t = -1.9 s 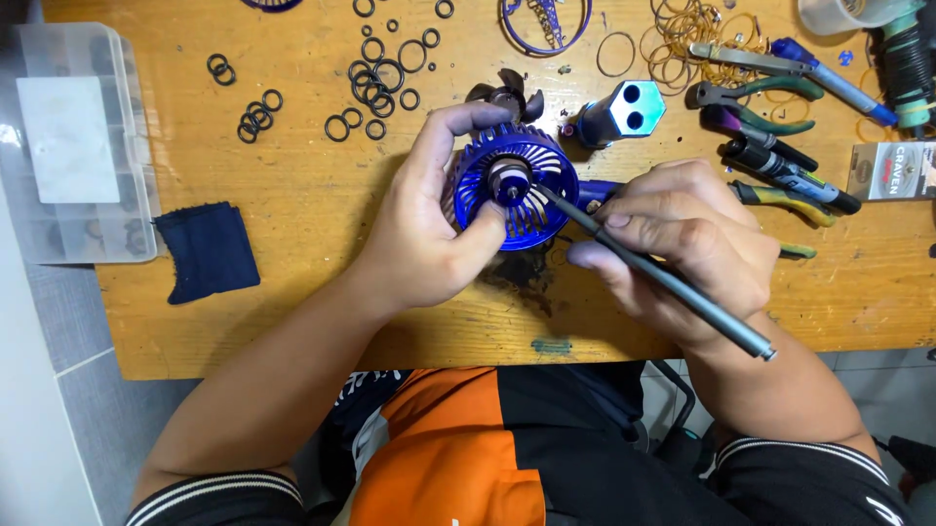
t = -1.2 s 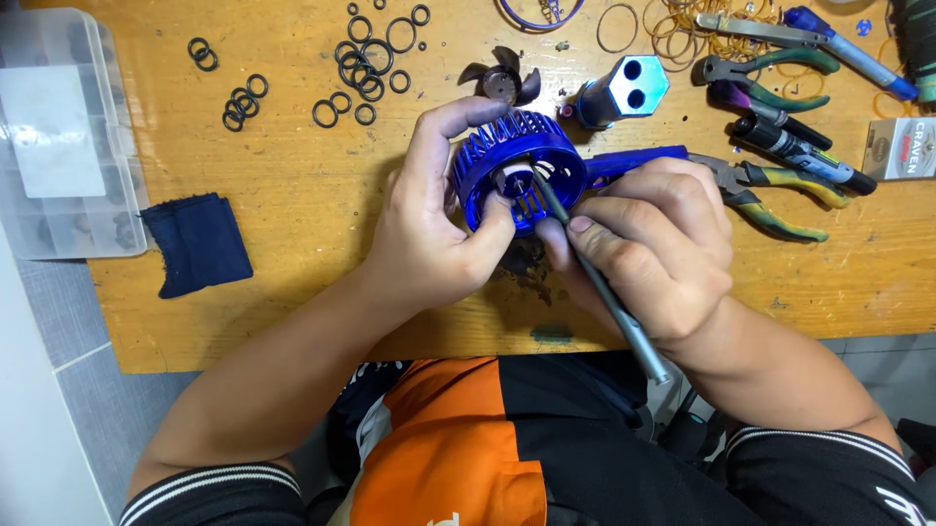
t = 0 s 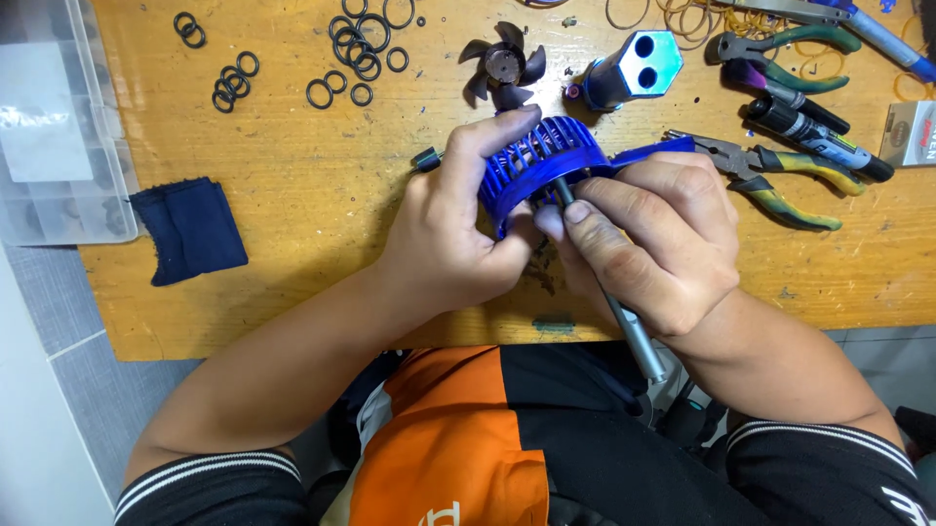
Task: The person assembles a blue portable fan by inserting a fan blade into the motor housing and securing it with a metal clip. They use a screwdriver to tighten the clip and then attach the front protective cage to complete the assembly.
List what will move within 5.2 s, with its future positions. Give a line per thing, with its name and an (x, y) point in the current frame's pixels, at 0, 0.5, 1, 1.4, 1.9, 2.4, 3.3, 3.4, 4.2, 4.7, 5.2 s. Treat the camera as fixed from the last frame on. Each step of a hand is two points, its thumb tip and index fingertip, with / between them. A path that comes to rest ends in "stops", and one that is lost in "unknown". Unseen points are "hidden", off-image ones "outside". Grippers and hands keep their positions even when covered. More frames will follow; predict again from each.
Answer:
blue portable fan housing with handle: (538, 172) (538, 169) (541, 170) (541, 167) (538, 153) (530, 154) (521, 149) stops
grey precision screwdriver: (607, 278) (606, 266) (596, 276) (593, 273) (580, 251) (579, 264) (580, 267) (581, 266) (614, 241) (621, 231) (618, 230)
left hand: (513, 221)/(522, 114) (512, 208)/(515, 108) (529, 223)/(522, 115) (513, 222)/(523, 105) (506, 192)/(527, 72) (499, 157)/(521, 70) (486, 150)/(505, 68) (486, 147)/(502, 64) (493, 150)/(507, 73) (488, 164)/(510, 75) (495, 163)/(510, 78)
right hand: (546, 217)/(572, 215) (542, 210)/(570, 209) (523, 222)/(555, 220) (525, 227)/(550, 225) (530, 248)/(545, 202) (524, 251)/(535, 218) (528, 246)/(540, 214) (533, 239)/(542, 213) (572, 211)/(571, 189) (572, 203)/(573, 175) (572, 201)/(568, 182)

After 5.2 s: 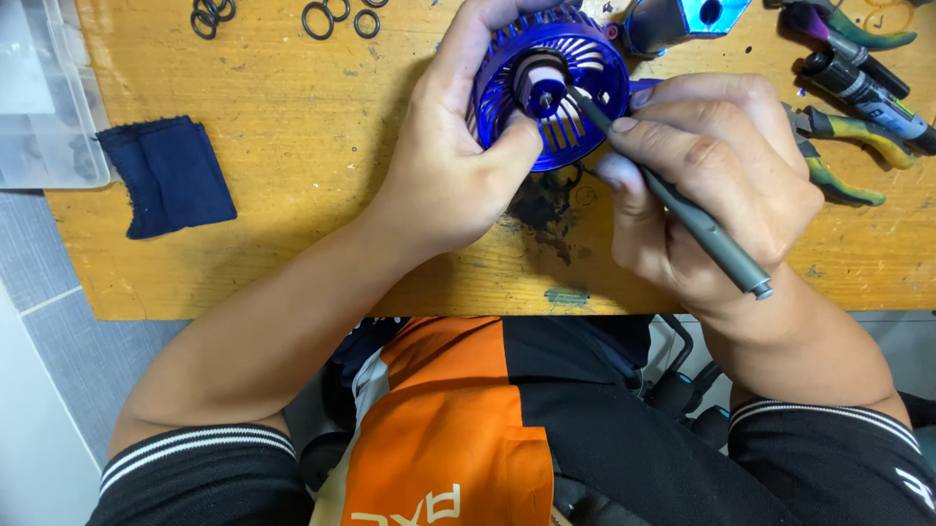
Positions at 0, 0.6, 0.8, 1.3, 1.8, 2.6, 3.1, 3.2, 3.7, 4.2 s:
blue portable fan housing with handle: (550, 92) (562, 104) (568, 104) (574, 107) (571, 114) stops
grey precision screwdriver: (667, 193) (683, 198) (687, 201) (694, 212) (685, 209) (663, 218) (656, 216) (655, 216) (646, 216) (639, 217)
left hand: (520, 113)/(549, 5) (516, 126)/outside (514, 129)/(572, 9) (518, 154)/(582, 20) (520, 145)/(577, 19) (525, 154)/(586, 24) stops
right hand: (618, 157)/(609, 135) (630, 168)/(627, 133) (631, 169)/(629, 134) (630, 177)/(638, 142) (625, 168)/(620, 148) (609, 175)/(606, 150) (606, 180)/(598, 152) (603, 184)/(598, 152) (599, 184)/(589, 155) (588, 193)/(580, 154)

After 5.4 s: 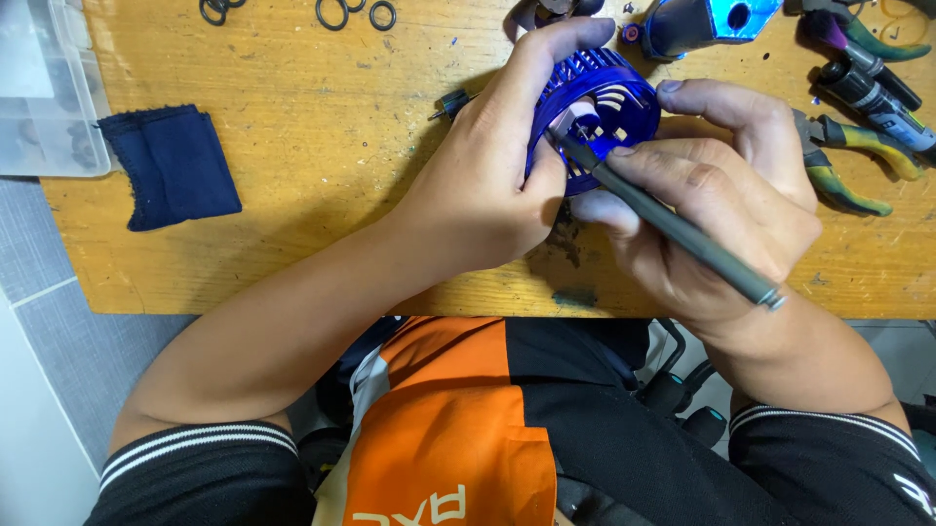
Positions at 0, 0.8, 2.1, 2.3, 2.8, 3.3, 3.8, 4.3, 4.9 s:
blue portable fan housing with handle: (592, 118) (587, 116) (598, 127) (601, 134) (605, 128) (601, 157) (649, 172) (629, 137) (624, 146)
grey precision screwdriver: (664, 219) (696, 143) (704, 145) (701, 146) (699, 143) (705, 170) (763, 172) (729, 129) (706, 123)
left hand: (539, 142)/(605, 26) (550, 129)/(606, 11) (541, 147)/(609, 40) (543, 164)/(613, 47) (544, 157)/(617, 38) (562, 179)/(639, 63) (629, 291)/(663, 50) (609, 172)/(658, 27) (616, 188)/(662, 50)
right hand: (602, 205)/(619, 154) (603, 143)/(637, 142) (658, 141)/(627, 146) (655, 151)/(625, 138) (664, 165)/(620, 145) (675, 189)/(633, 180) (648, 222)/(705, 177) (608, 169)/(668, 130) (602, 174)/(652, 143)

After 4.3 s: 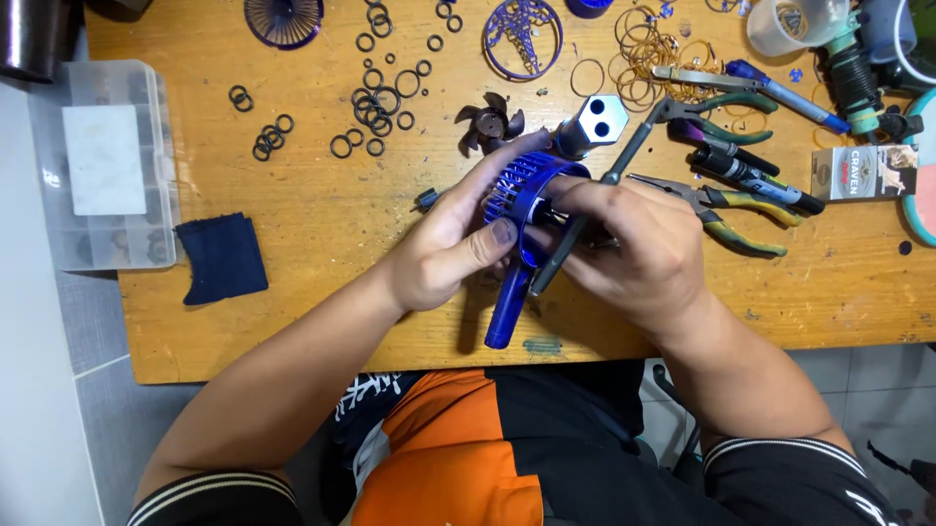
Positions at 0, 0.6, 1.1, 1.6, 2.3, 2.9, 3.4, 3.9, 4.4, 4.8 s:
blue portable fan housing with handle: (534, 207) (536, 215) (539, 208) (534, 209) (530, 224) (527, 226) (536, 217) (540, 227) (540, 230) (527, 219)
grey precision screwdriver: (600, 197) (593, 190) (609, 187) (603, 175) (581, 187) (578, 200) (629, 176) (612, 182) (592, 196) (590, 190)
left hand: (514, 228)/(542, 141) (524, 239)/(550, 154) (520, 243)/(542, 145) (520, 236)/(551, 149) (523, 228)/(558, 176) (523, 234)/(556, 178) (510, 255)/(544, 160) (533, 289)/(530, 181) (537, 298)/(533, 190) (526, 276)/(524, 163)
right hand: (528, 231)/(560, 201) (528, 236)/(558, 212) (527, 234)/(561, 208) (528, 236)/(557, 197) (566, 218)/(547, 232) (559, 220)/(554, 233) (536, 256)/(569, 227) (539, 252)/(567, 227) (536, 262)/(566, 247) (517, 252)/(553, 216)

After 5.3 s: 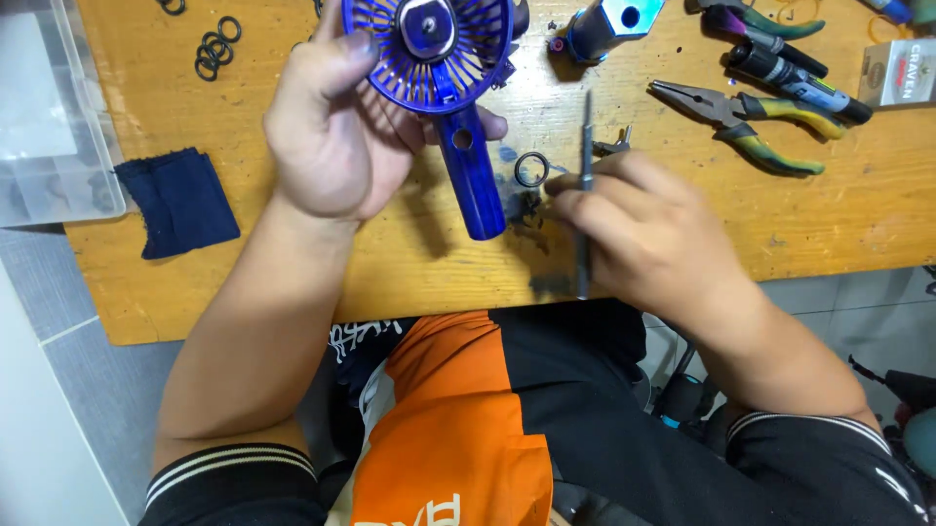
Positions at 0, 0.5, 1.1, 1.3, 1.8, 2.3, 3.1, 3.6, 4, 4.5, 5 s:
blue portable fan housing with handle: (431, 37) (484, 182) (479, 215) (486, 228) (484, 191) (538, 92) (514, 112) (517, 118) (517, 111) (526, 108) (508, 105)
grey precision screwdriver: (585, 193) (624, 175) (574, 163) stops
black rubber O-ring: (531, 169) (531, 169) (545, 170) (550, 170) (563, 171) (603, 79) (521, 109) (518, 112) (513, 112) hidden hidden
left hand: (371, 42)/outside (472, 183)/(479, 106) (433, 211)/(472, 148) (440, 232)/(476, 149) (444, 187)/(469, 117) (517, 93)/outside (513, 137)/(518, 30) (508, 144)/(526, 37) (503, 137)/(518, 34) (507, 165)/(531, 47) (490, 134)/(497, 49)
right hand: (573, 199)/(562, 203) (637, 190)/(610, 164) (576, 187)/(585, 183) (550, 166)/(553, 145) (568, 138)/(573, 118) (615, 80)/(643, 53) (537, 94)/(558, 66) (537, 97)/(551, 87) (528, 127)/(534, 98) (511, 123)/(536, 92) (516, 126)/(542, 93)

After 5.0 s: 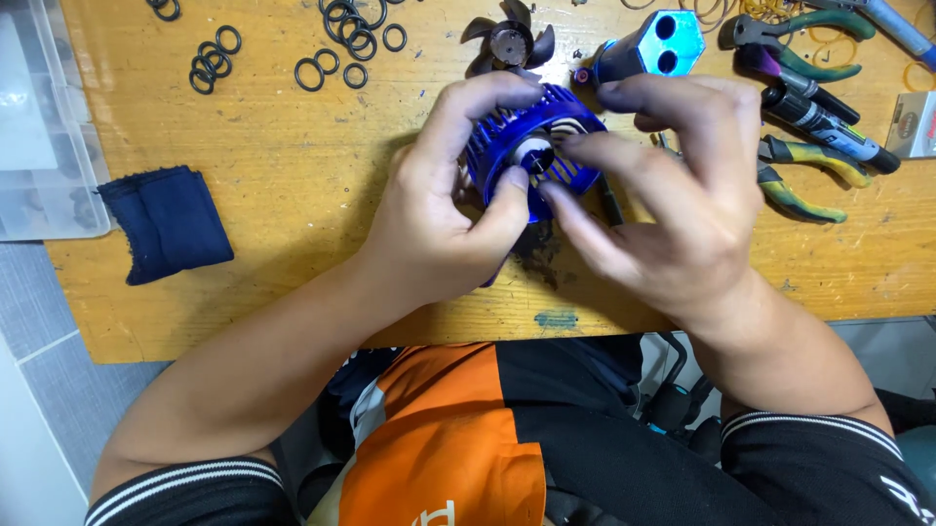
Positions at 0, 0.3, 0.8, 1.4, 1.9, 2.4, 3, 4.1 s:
blue portable fan housing with handle: (535, 149) (550, 163) (550, 168) (555, 171) (556, 175) (549, 178) (549, 184) (525, 198)
left hand: (514, 177)/(529, 91) (516, 190)/(531, 107) (508, 183)/(537, 92) (519, 193)/(544, 98) (514, 196)/(549, 97) (506, 187)/(542, 105) (510, 193)/(540, 114) (314, 16)/outside
right hand: (542, 172)/(573, 140) (575, 175)/(627, 86) (576, 181)/(603, 104) (579, 188)/(605, 108) (583, 194)/(608, 111) (585, 186)/(601, 120) (594, 186)/(602, 123) (559, 164)/(555, 134)

